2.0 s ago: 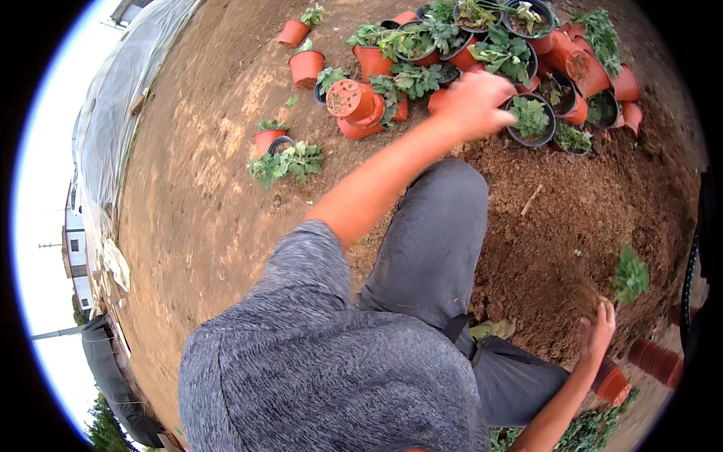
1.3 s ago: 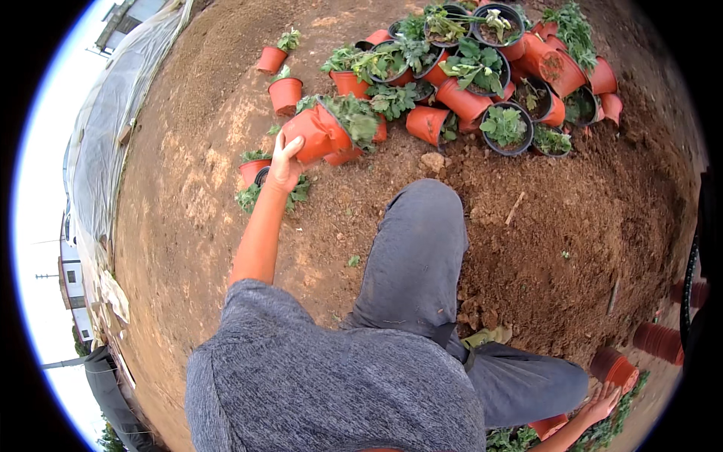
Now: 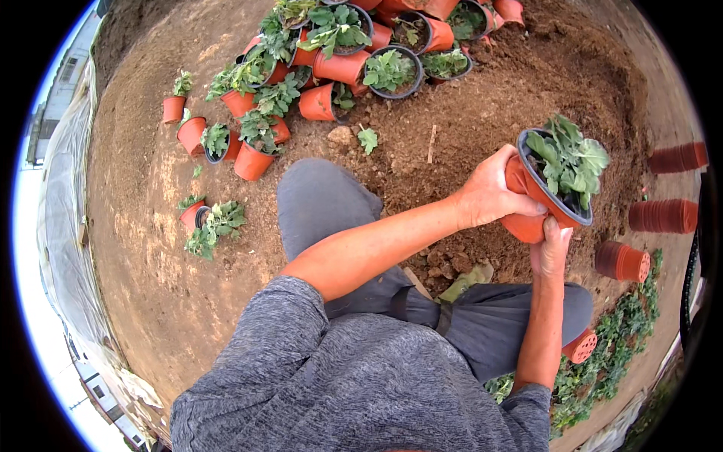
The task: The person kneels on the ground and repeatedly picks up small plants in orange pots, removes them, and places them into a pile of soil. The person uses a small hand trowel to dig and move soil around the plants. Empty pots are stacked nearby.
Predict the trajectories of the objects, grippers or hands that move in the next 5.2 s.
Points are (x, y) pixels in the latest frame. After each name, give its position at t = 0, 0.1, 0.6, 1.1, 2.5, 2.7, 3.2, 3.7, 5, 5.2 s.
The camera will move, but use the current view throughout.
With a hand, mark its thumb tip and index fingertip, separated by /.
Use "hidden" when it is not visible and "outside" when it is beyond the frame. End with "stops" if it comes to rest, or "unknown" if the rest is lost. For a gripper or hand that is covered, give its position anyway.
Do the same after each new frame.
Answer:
dented orange plastic pot: (538, 198) (535, 194) (536, 191) (551, 210) (539, 196) (554, 198) (559, 204) (610, 224) (570, 331) (572, 332)
leafy plant with large root ball: (567, 162) (558, 153) (556, 149) (579, 179) (492, 133) (500, 126) (492, 120) (460, 102) (442, 101) (442, 102)
left hand: (543, 213)/(534, 152) (538, 200)/(528, 153) (538, 208)/(529, 169) (540, 220)/(544, 151) (502, 152)/(509, 151) (498, 138)/(509, 139) (501, 120)/(505, 112) (443, 76)/(465, 82) (431, 83)/(445, 88) (432, 86)/(446, 91)
right hand: (549, 221)/(556, 183) (546, 209)/(548, 178) (545, 213)/(550, 183) (592, 224)/(566, 186) (529, 219)/(576, 188) (546, 223)/(587, 193) (581, 216)/(588, 191) (618, 233)/(645, 229) (577, 330)/(597, 331) (579, 334)/(600, 334)

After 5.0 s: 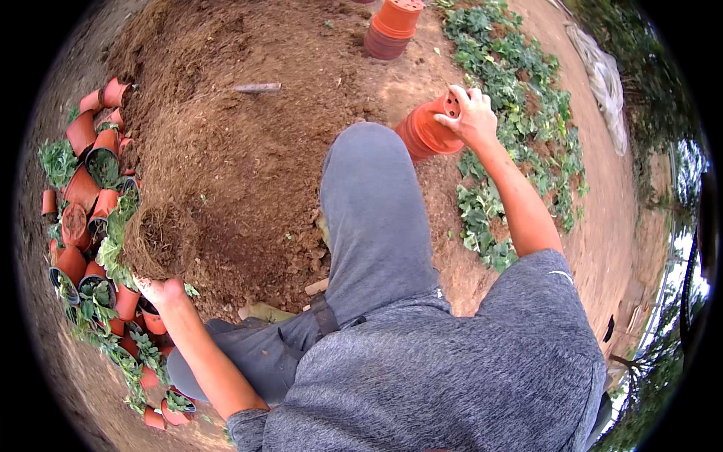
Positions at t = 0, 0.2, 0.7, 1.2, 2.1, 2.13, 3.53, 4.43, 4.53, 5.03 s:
dented orange plastic pot: (437, 124) (439, 123) (464, 109) (462, 122) (413, 4) (410, 3) (386, 65) stops
leafy plant with large root ball: (147, 240) (148, 240) (158, 247) (162, 256) (172, 273) (171, 274) (159, 228) (156, 202) (160, 200) (163, 211)
right hand: (439, 117)/(453, 89) (443, 117)/(456, 86) (467, 89)/(481, 60) (471, 115)/(484, 88) outside outside (184, 218)/(181, 186) (198, 191)/(183, 170) (198, 183)/(191, 164) (208, 187)/(191, 171)

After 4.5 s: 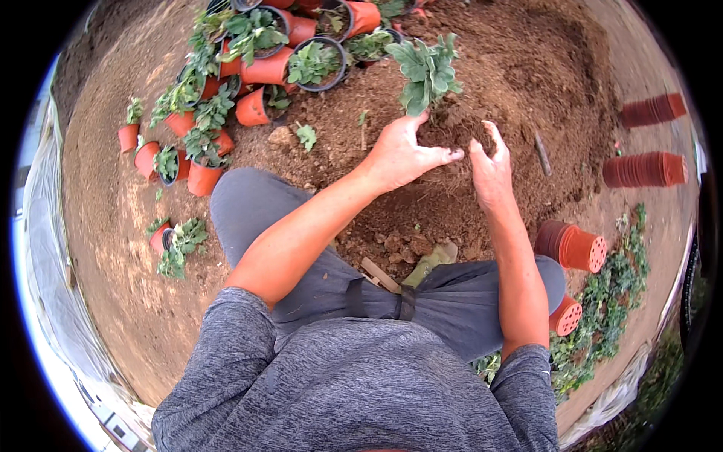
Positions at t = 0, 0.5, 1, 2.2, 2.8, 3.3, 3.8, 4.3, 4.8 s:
leafy plant with large root ball: (436, 99) (427, 107) (481, 129) (577, 96) (536, 92) (489, 134) (664, 214) hidden hidden
small green leaf sprig: (306, 137) (306, 137) (306, 137) (311, 135) (369, 117) (432, 194) hidden hidden hidden
orange pot with black rim and leafy plant: (176, 243) (176, 243) (176, 243) (176, 243) (176, 243) (176, 243) (176, 243) (182, 241) (180, 174)
left hand: (457, 155)/(441, 118) (450, 142)/(447, 117) (434, 166)/(446, 130) (309, 144)/(305, 133) (357, 122)/(358, 116) (449, 175)/(450, 116) (196, 171)/(188, 163) (199, 248)/(194, 247) (183, 189)/(180, 187)
right hand: (467, 140)/(473, 122) (464, 150)/(468, 124) (458, 135)/(466, 118) (574, 86)/(571, 81) (524, 96)/(522, 95) (458, 150)/(460, 128) (597, 185)/(600, 176) (619, 240)/(617, 239) (509, 147)/(504, 134)

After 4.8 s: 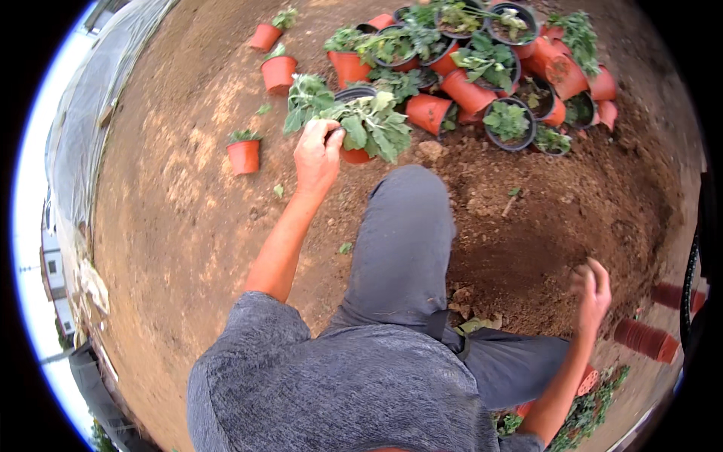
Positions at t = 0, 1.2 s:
orange pot with black rim and leafy plant: (355, 122) (598, 278)
left hand: (338, 135)/(336, 131) (562, 263)/(578, 253)
right hand: (594, 274)/(594, 262) (614, 290)/(611, 268)

